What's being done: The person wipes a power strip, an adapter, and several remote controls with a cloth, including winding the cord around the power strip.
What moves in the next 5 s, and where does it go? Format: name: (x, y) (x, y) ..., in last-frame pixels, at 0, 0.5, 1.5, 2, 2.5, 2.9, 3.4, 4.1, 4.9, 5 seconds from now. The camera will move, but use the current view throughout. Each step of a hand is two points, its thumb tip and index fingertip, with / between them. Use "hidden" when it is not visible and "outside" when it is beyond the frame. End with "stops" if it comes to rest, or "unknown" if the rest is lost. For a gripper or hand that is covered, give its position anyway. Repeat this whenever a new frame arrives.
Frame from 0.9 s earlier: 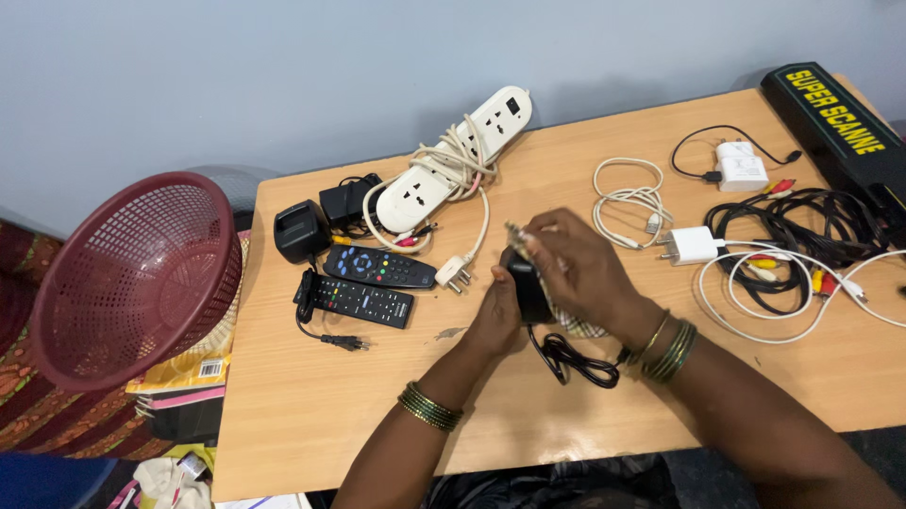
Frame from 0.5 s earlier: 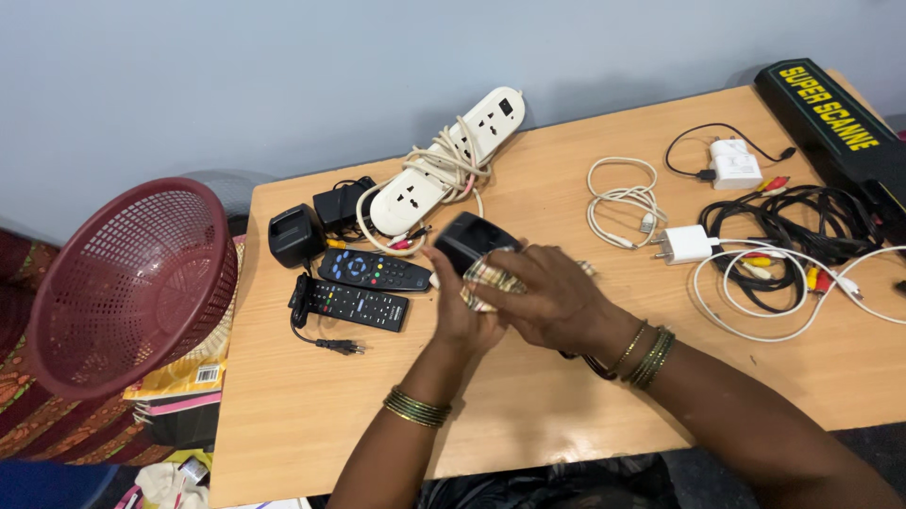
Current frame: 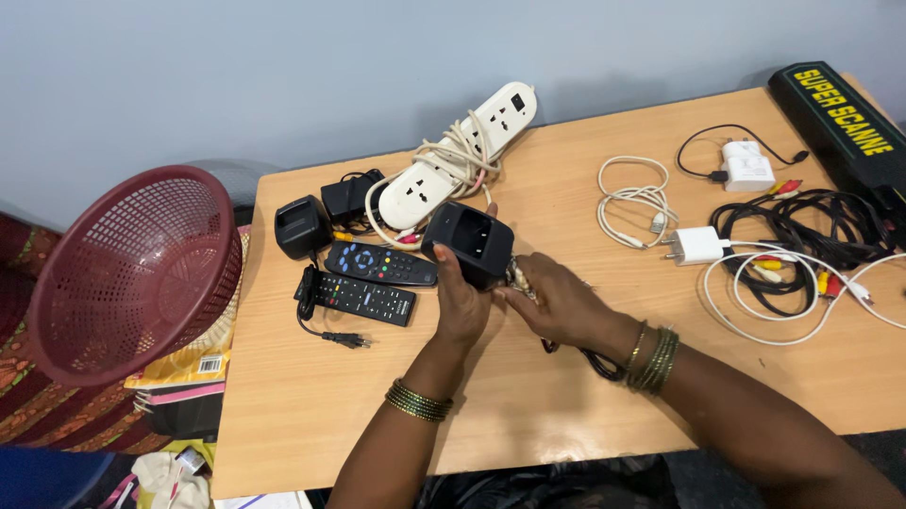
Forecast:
black charging dock with cord: (469, 243) (430, 235) (452, 232) (515, 250) (519, 252) (518, 244) (519, 245) (517, 230) (533, 211) (531, 212)
checked cleaning cloth: (521, 280) (547, 282) (575, 260) (580, 243) (576, 244) (567, 236) (613, 222) (568, 253) (558, 243) (563, 245)
left hand: (432, 249)/(479, 213) (393, 243)/(446, 208) (442, 223)/(437, 198) (504, 257)/(492, 213) (526, 275)/(523, 234) (558, 285)/(562, 269) (557, 286)/(555, 288) (529, 260)/(533, 252) (561, 285)/(554, 262) (567, 284)/(565, 270)
right hand: (506, 294)/(512, 283) (502, 298)/(524, 295) (543, 268)/(557, 269) (546, 225)/(557, 243) (570, 198)/(587, 251) (560, 212)/(563, 225) (630, 167)/(614, 199) (551, 208)/(559, 227) (548, 202)/(549, 222) (559, 199)/(554, 224)

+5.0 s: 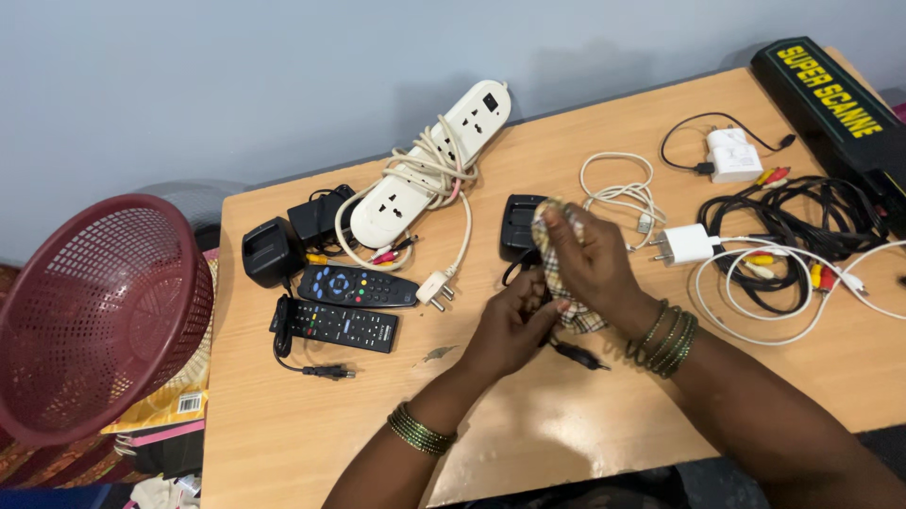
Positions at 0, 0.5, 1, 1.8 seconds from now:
checked cleaning cloth: (559, 264) (541, 251) (551, 296) (540, 305)
left hand: (565, 303)/(562, 287) (518, 265)/(526, 272) (473, 263)/(496, 239) (473, 263)/(485, 250)
right hand: (553, 217)/(548, 242) (555, 237)/(562, 223) (508, 323)/(494, 308) (506, 336)/(498, 324)

